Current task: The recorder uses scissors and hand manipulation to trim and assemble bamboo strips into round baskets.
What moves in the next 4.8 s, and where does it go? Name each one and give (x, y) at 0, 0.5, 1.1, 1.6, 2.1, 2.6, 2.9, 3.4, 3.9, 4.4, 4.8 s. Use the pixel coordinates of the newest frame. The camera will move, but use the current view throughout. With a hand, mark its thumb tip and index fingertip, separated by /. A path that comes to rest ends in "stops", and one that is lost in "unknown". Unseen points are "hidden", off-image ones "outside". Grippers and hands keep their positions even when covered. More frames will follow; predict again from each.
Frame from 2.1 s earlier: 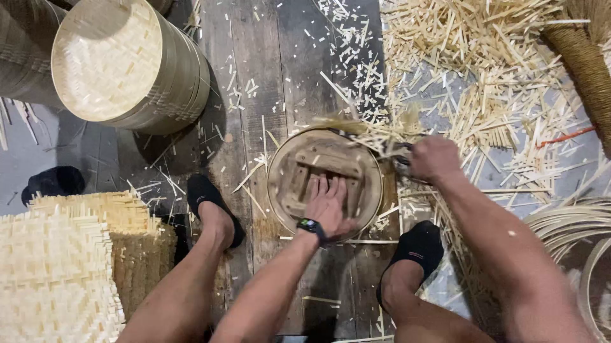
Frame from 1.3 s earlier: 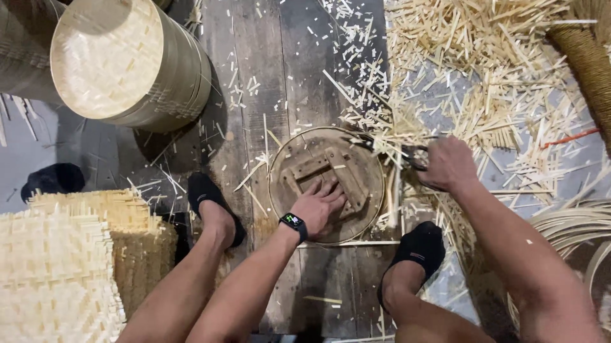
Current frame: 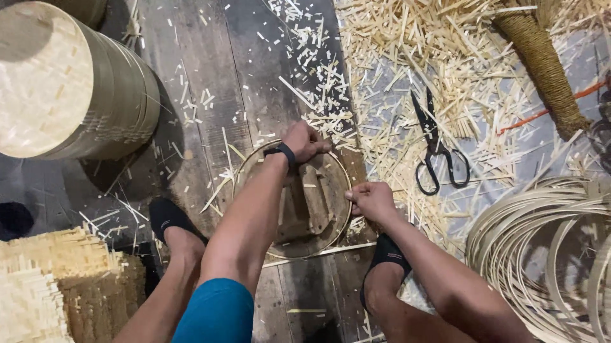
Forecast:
round wooden mold: (294, 198) (293, 199) (303, 187) (295, 189) (339, 205) (378, 212) (313, 196) (293, 199) (285, 197) (279, 195) (289, 223)
round woven bamboo basket: (294, 199) (288, 202) (295, 198) (283, 205) (251, 186) (177, 58) outside stops
woven bamboo mat: (29, 310) (29, 310) (29, 310) (29, 310) (29, 310) (29, 310) (29, 310) outside outside outside (172, 111)
left hand: (329, 147)/(320, 147) (251, 163)/(249, 162) (272, 229)/(270, 231) (265, 225)/(257, 223) (223, 202)/(234, 207) (217, 127)/(219, 124) (147, 221)/(134, 185) (141, 247)/(134, 212) (159, 261)/(161, 238) (165, 257)/(175, 226) (203, 267)/(220, 241)
right hand: (347, 193)/(351, 196) (347, 215)/(349, 215) (360, 202)/(364, 198) (350, 186)/(365, 168) (386, 192)/(367, 177) (434, 210)/(416, 181) (368, 177)/(340, 164) (358, 191)/(348, 179) (337, 214)/(332, 217) (344, 212)/(340, 217) (376, 180)/(360, 178)

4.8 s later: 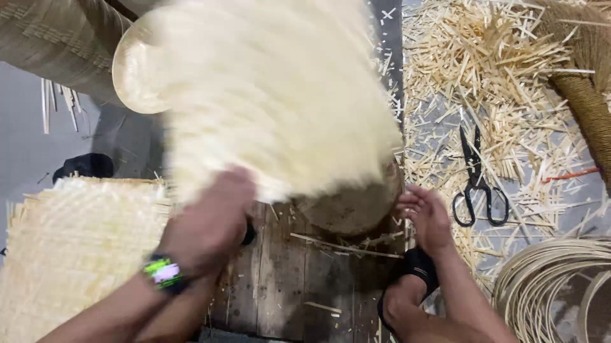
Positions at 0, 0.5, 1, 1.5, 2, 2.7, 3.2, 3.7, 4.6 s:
woven bamboo mat: (277, 100) (351, 185) (359, 180) (352, 184) (338, 184) (350, 188) stops
thin bamboo hoop: hidden hidden hidden hidden hidden (555, 203) (397, 162) (368, 202) (365, 195)
left hand: (275, 219)/(293, 201) (297, 181)/(275, 175) (314, 195)/(307, 197) (295, 188)/(289, 181) (295, 194)/(277, 201) (349, 161)/(320, 127) (290, 141)/(305, 138) (301, 133)/(292, 158) (304, 126)/(290, 146)
right hand: (425, 189)/(409, 188) (405, 196)/(412, 195) (349, 211)/(351, 182) (349, 214)/(350, 187) outside (586, 252)/outside (503, 103)/(481, 112) (425, 121)/(440, 146) (445, 138)/(464, 162)

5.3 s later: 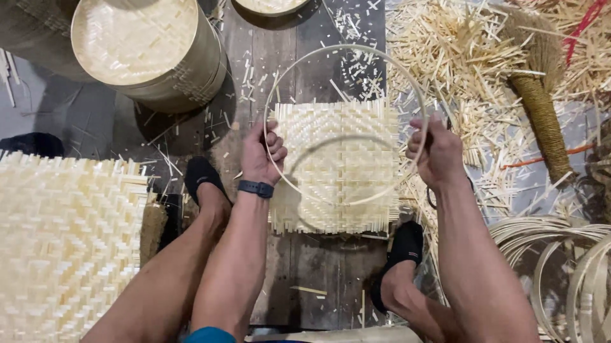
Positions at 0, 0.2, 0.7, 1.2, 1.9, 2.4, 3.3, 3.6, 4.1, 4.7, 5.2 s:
round wooden mold: hidden hidden hidden hidden hidden hidden hidden hidden (322, 186) (342, 178) (342, 183)
woven bamboo mat: (334, 167) (334, 167) (334, 167) (334, 167) (340, 160) (346, 152) (336, 161) (333, 146) (321, 183) (339, 178) (341, 183)
thin bamboo hoop: (345, 125) (334, 140) (330, 159) (334, 159) (338, 164) (345, 159) (336, 161) (333, 146) (321, 184) hidden hidden
left hand: (259, 116)/(270, 129) (266, 137)/(265, 130) (273, 168)/(270, 158) (276, 168)/(274, 162) (302, 127)/(290, 115) (337, 103)/(337, 103) (296, 117)/(291, 110) (241, 135)/(240, 148) (258, 166)/(270, 166) (294, 145)/(271, 134) (349, 141)/(341, 127)
right hand: (436, 112)/(414, 127) (399, 144)/(400, 138) (385, 155)/(391, 149) (392, 154)/(396, 149) (368, 168)/(385, 145) (342, 142)/(342, 133) (389, 118)/(385, 128) (461, 82)/(474, 101) (380, 165)/(367, 175) (406, 176)/(407, 173) (432, 210)/(441, 209)

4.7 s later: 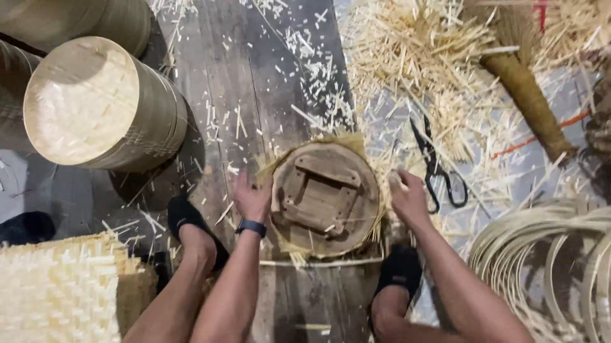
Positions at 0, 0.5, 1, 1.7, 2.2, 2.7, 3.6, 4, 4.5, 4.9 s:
black scissors: (433, 167) (436, 170) (392, 180) (403, 165) (409, 160) (386, 165) (379, 166) (380, 162) (372, 165) (364, 162)
round wooden mold: (325, 198) (329, 201) (328, 196) (329, 197) (323, 198) (319, 199) (311, 200) stops
woven bamboo mat: (323, 198) (328, 201) (328, 196) (328, 197) (323, 198) (319, 199) (311, 200) stops
left hand: (268, 175)/(245, 169) (326, 157)/(316, 143) (338, 161)/(294, 167) (363, 176)/(311, 157) (363, 199)/(324, 160) (354, 221)/(337, 166) (350, 198)/(312, 180) (351, 220)/(316, 184) (338, 238)/(321, 190) (330, 240)/(322, 195)
right hand: (392, 183)/(394, 178) (431, 210)/(442, 206) (395, 200)/(423, 200) (417, 183)/(434, 177) (416, 181)/(439, 176) (397, 176)/(420, 177) (397, 179)/(418, 176) (399, 169)/(414, 176) (396, 172)/(410, 177) (383, 177)/(400, 175)

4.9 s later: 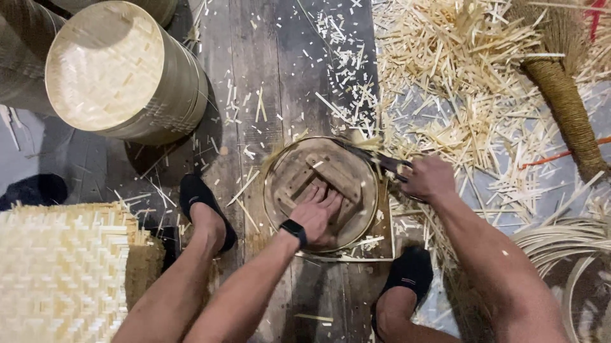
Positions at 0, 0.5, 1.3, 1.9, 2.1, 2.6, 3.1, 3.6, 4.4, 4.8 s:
black scissors: (384, 161) (387, 157) (387, 165) (386, 180) (395, 176) (394, 170) (396, 162) (454, 165) stops
round wooden mold: (320, 194) (321, 193) (327, 194) (322, 196) (324, 197) (322, 198) (322, 200) (335, 201) (322, 202) (318, 205)
woven bamboo mat: (320, 194) (321, 193) (328, 193) (322, 195) (323, 196) (320, 197) (321, 199) (337, 199) (325, 199) (317, 204)
left hand: (339, 236)/(336, 190) (320, 232)/(341, 202) (350, 229)/(345, 175) (345, 227)/(352, 187) (346, 227)/(353, 188) (325, 229)/(355, 198) (318, 241)/(350, 215) (354, 144)/(352, 141) (289, 160)/(286, 156) (281, 163)/(278, 161)
right hand: (401, 179)/(419, 179) (413, 172)/(423, 175) (389, 180)/(417, 175) (404, 205)/(423, 194) (417, 201)/(425, 197) (416, 190)/(437, 190) (424, 181)/(434, 182) (423, 202)/(429, 193) (397, 219)/(398, 218) (376, 237)/(374, 233)

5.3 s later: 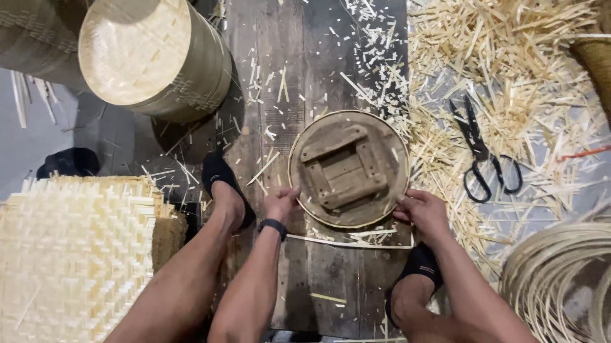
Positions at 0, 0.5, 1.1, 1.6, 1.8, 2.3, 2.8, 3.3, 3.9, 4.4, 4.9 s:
round wooden mold: (348, 170) (343, 169) (350, 177) (450, 185) (400, 174) (372, 188) (336, 173) (336, 173) (336, 173) hidden hidden
woven bamboo mat: (348, 170) (341, 168) (340, 178) (306, 13) outside stops
woven bamboo mat: (74, 267) (74, 267) (74, 267) (74, 267) (74, 267) (55, 263) (189, 98) (356, 173) (384, 159) (361, 167) (338, 166)
left hand: (298, 190)/(298, 195) (314, 212)/(305, 207) (287, 197)/(300, 197) (283, 109)/(294, 113) (298, 147)/(287, 115) (213, 208)/(213, 176) (243, 227)/(245, 221) (298, 171)/(274, 161) (348, 202)/(346, 203) (301, 170)/(291, 164) (296, 170)/(282, 167)
right hand: (401, 196)/(402, 192) (391, 196)/(398, 197) (374, 190)/(371, 175) (513, 209)/(490, 188) (463, 179)/(433, 167) (447, 180)/(421, 175) (427, 180)/(428, 173) (412, 181)/(417, 182) (350, 203)/(353, 172) (354, 204)/(358, 173) outside

